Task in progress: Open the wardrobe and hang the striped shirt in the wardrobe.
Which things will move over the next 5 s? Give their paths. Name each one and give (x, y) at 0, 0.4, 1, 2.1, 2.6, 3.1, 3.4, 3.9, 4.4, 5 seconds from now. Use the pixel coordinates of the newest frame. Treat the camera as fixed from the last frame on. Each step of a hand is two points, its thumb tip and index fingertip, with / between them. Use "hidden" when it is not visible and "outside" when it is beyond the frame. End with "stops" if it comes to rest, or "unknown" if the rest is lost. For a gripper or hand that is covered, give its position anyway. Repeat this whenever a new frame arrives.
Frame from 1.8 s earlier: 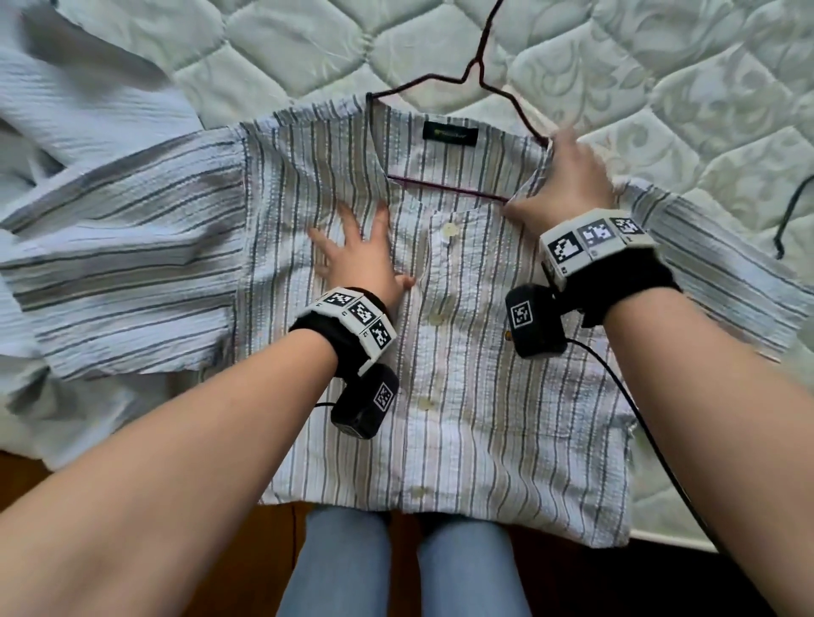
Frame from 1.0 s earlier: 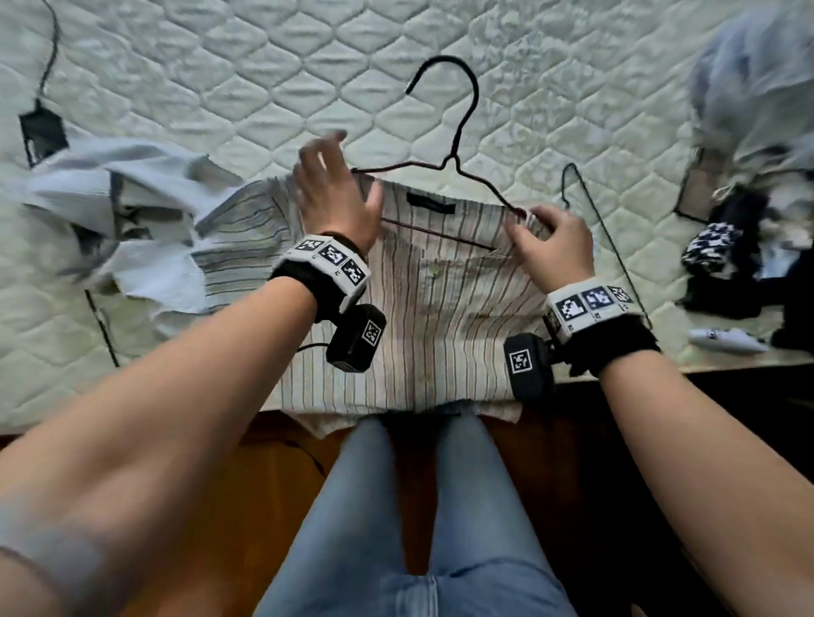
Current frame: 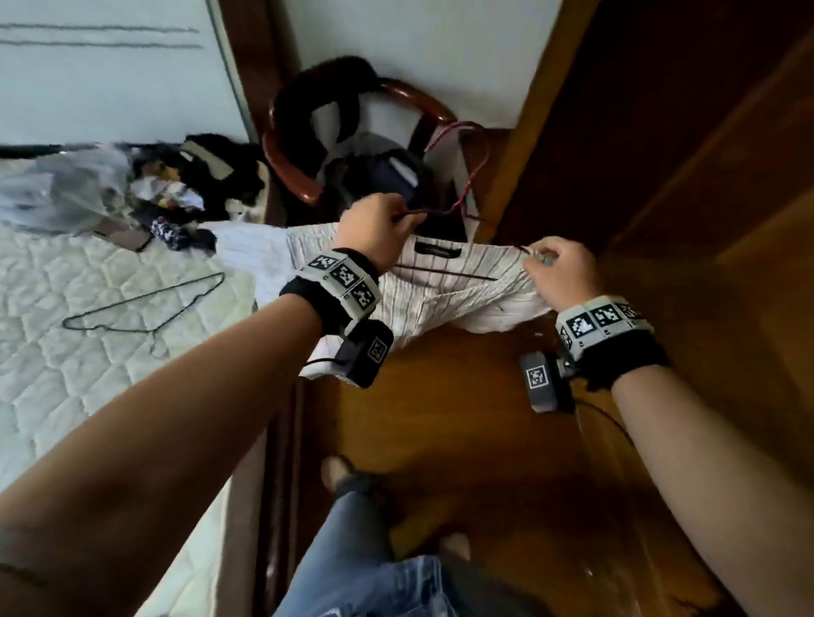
striped short-sleeved shirt: (420, 290) (685, 368) outside outside outside outside hidden outside outside outside
red wire hanger: (455, 216) outside outside hidden hidden hidden hidden hidden hidden hidden
left hand: (421, 215)/(399, 233) (756, 238)/(718, 247) outside outside unknown
right hand: (525, 258)/(521, 253) outside outside unknown

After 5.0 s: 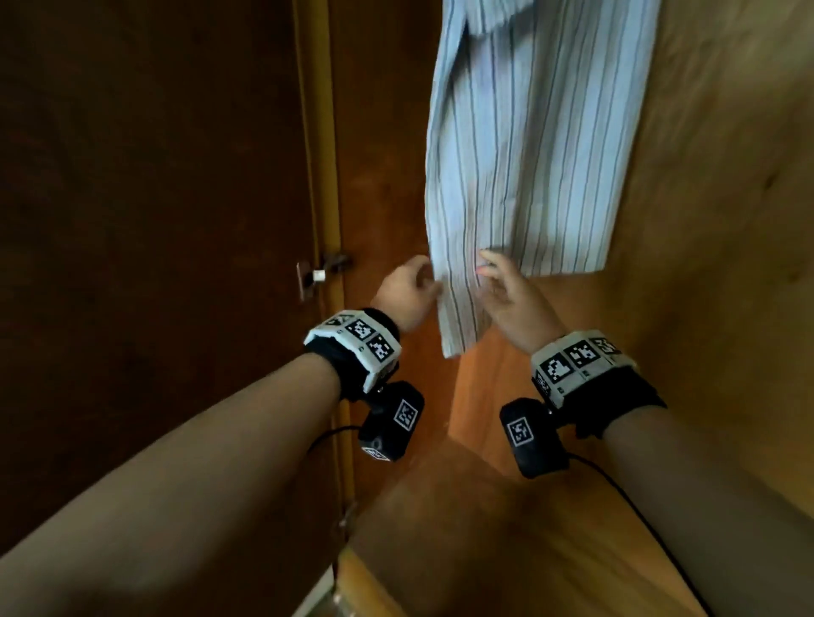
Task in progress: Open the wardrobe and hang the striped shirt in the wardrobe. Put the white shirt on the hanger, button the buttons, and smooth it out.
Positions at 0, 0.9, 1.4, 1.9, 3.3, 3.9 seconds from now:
left hand: (441, 281)/(438, 273) outside unknown
right hand: (475, 285)/(475, 250) outside unknown

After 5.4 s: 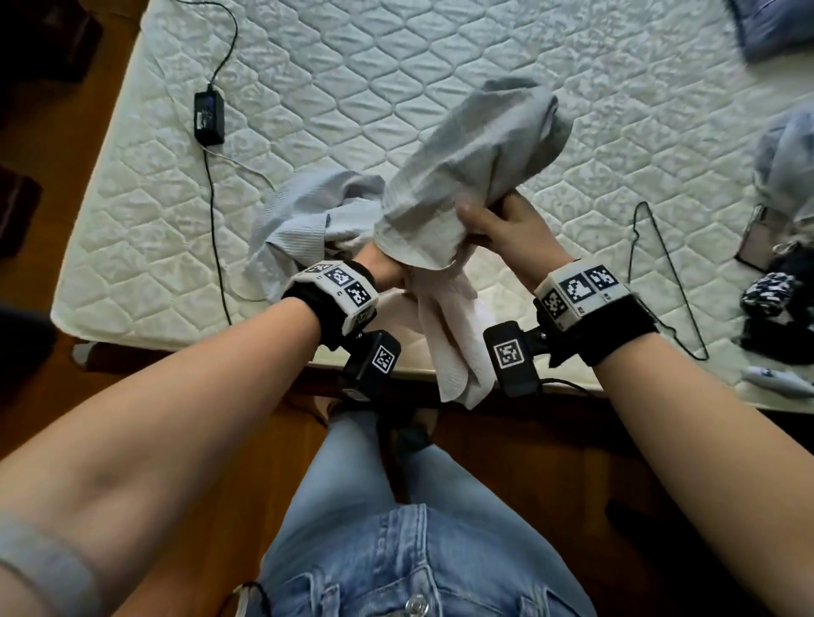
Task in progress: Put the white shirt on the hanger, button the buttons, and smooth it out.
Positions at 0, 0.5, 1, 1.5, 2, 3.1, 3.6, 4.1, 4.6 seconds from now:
white collared shirt: (426, 223) (402, 237) (436, 212) (435, 214) (404, 192) (439, 222) (443, 277) (422, 277) (470, 245)
left hand: (415, 266)/(426, 253) (352, 191)/(362, 182) (367, 165)/(375, 170) (420, 189)/(430, 184) (376, 146)/(388, 165) (385, 204)/(390, 221) (433, 221)/(424, 246) (412, 219)/(398, 233) (359, 251)/(357, 233)
right hand: (457, 206)/(460, 199) (458, 300)/(468, 309) (541, 124)/(533, 145) (476, 129)/(471, 128) (446, 264)/(465, 246) (513, 145)/(521, 164) (473, 205)/(466, 187) (434, 243)/(445, 263) (536, 161)/(522, 172)

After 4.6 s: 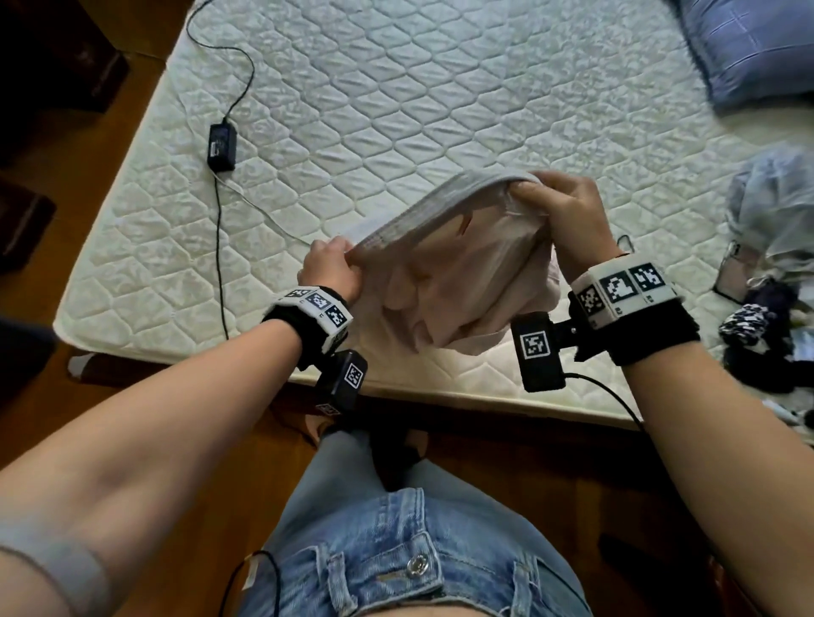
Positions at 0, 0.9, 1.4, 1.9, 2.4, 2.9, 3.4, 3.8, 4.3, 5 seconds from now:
white collared shirt: (458, 267) (463, 286) (440, 325) (411, 425) (448, 566) outside (689, 592) (690, 412) (646, 352) (589, 348)
black wire hanger: (626, 244) (626, 244) (626, 244) (626, 244) (626, 244) (626, 244) (626, 244) (626, 244) (626, 244) (690, 305)
left hand: (353, 267)/(352, 251) (406, 271)/(383, 256) (346, 277)/(342, 285) (306, 421)/(307, 413) (367, 493)/(365, 483) outside/(577, 599) (630, 481)/(622, 478) (697, 369)/(676, 324) (645, 310)/(622, 311) (582, 320)/(574, 316)
right hand: (506, 188)/(495, 197) (493, 209)/(491, 236) (516, 303)/(531, 305) (475, 434)/(478, 429) (518, 616)/outside outside outside (785, 367)/(769, 344) (685, 323)/(679, 309) (632, 355)/(631, 353)

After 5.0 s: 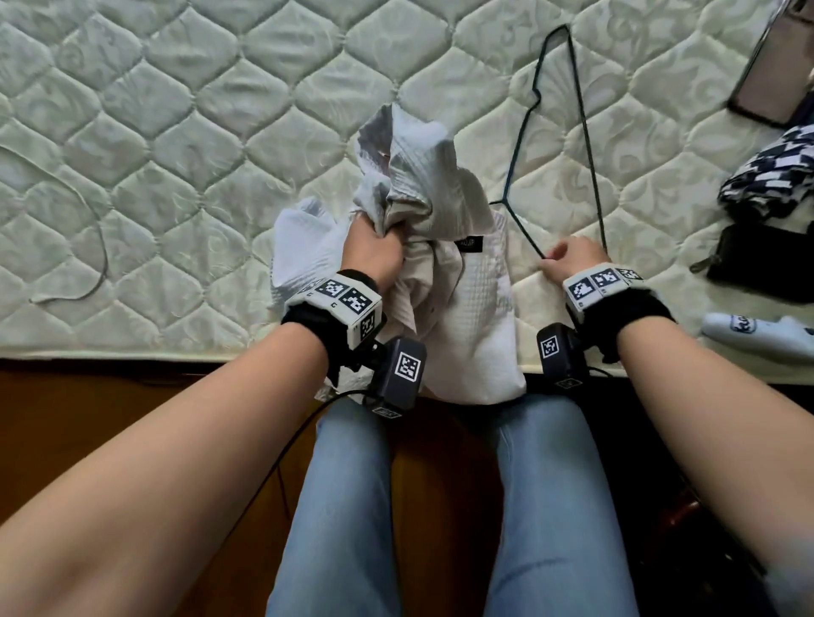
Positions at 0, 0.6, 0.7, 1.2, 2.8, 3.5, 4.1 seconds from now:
white collared shirt: (426, 274) (366, 311) (340, 323) (71, 360) (197, 461) (196, 520) (112, 591)
black wire hanger: (547, 178) (577, 224) (568, 243) (285, 434) (697, 409) (423, 389) (403, 445)
left hand: (401, 224)/(405, 213) (246, 217)/(265, 199) (180, 216)/(212, 193) outside outside/(47, 364) (84, 427)/(152, 375) outside/(21, 449)
right hand: (541, 263)/(546, 258) (514, 295)/(532, 304) (493, 299)/(503, 307) (137, 446)/(95, 530) (578, 398)/(575, 414) (213, 429)/(234, 513) (434, 395)/(438, 532)

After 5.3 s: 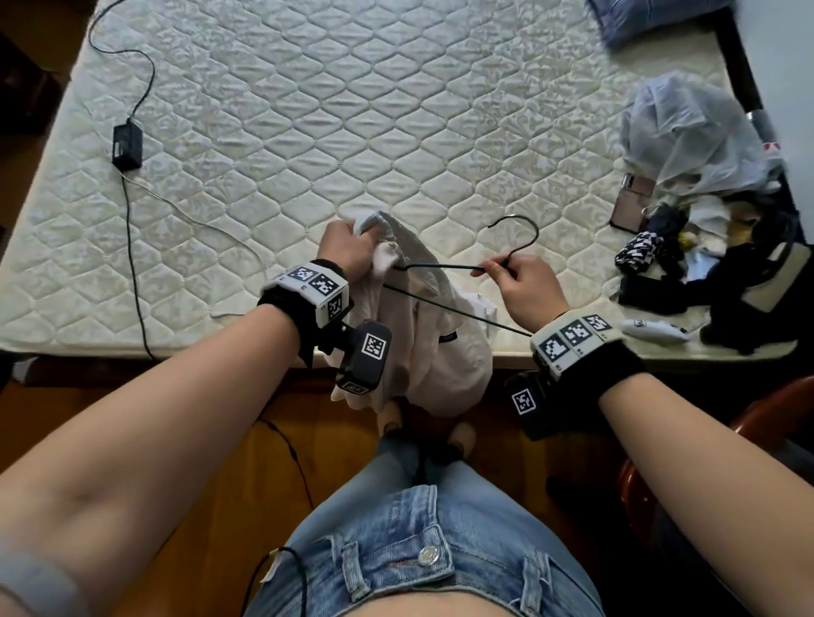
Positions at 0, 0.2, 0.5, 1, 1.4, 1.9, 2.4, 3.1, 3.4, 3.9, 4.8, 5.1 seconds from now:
white collared shirt: (420, 324) (423, 324) (412, 316) (409, 317) (383, 309) (429, 343) (455, 321) (423, 301) (412, 296) (397, 319) (282, 224) (303, 198)
black wire hanger: (483, 280) (455, 277) (448, 251) (436, 226) (408, 210) (394, 257) (431, 262) (404, 215) (397, 212) (380, 225) (293, 120) (323, 86)
left hand: (385, 227)/(384, 239) (411, 229)/(411, 245) (421, 226)/(406, 235) (397, 221)/(385, 218) (373, 208)/(360, 209) (366, 223)/(328, 249) (407, 226)/(383, 253) (364, 213)/(351, 222) (359, 213)/(346, 211) (341, 232)/(333, 227) (233, 143)/(236, 142) (265, 99)/(261, 101)
right hand: (484, 260)/(472, 273) (447, 257)/(434, 269) (450, 228)/(435, 238) (436, 296)/(437, 314) (420, 304)/(423, 297) (522, 290)/(524, 298) (577, 230)/(581, 251) (479, 254)/(483, 254) (465, 243)/(474, 246) (428, 263)/(449, 248) (343, 146)/(353, 124) (370, 110)/(387, 86)

